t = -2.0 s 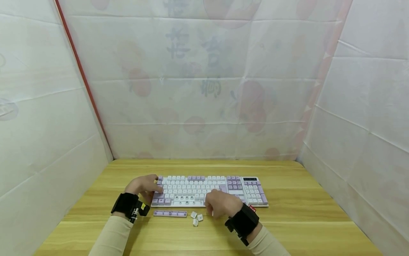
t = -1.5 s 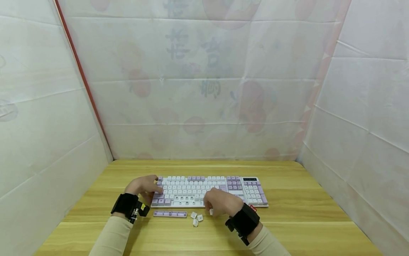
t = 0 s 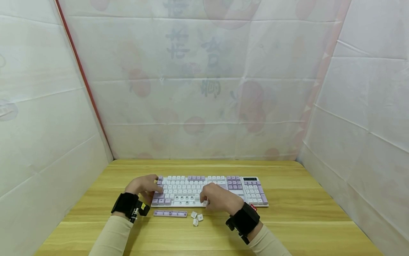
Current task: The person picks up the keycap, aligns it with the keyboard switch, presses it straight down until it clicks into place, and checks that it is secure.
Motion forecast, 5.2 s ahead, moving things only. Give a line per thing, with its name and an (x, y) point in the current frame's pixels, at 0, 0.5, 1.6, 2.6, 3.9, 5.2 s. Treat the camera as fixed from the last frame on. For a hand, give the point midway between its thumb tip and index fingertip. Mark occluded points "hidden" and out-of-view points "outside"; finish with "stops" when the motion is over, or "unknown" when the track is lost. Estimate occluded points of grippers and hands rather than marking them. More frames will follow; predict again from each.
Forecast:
small white keycap: (206, 203) (203, 202) (201, 202) (199, 199) (196, 198) hidden
right hand: (206, 208) (203, 207) (200, 208) (197, 205) (196, 203) unknown

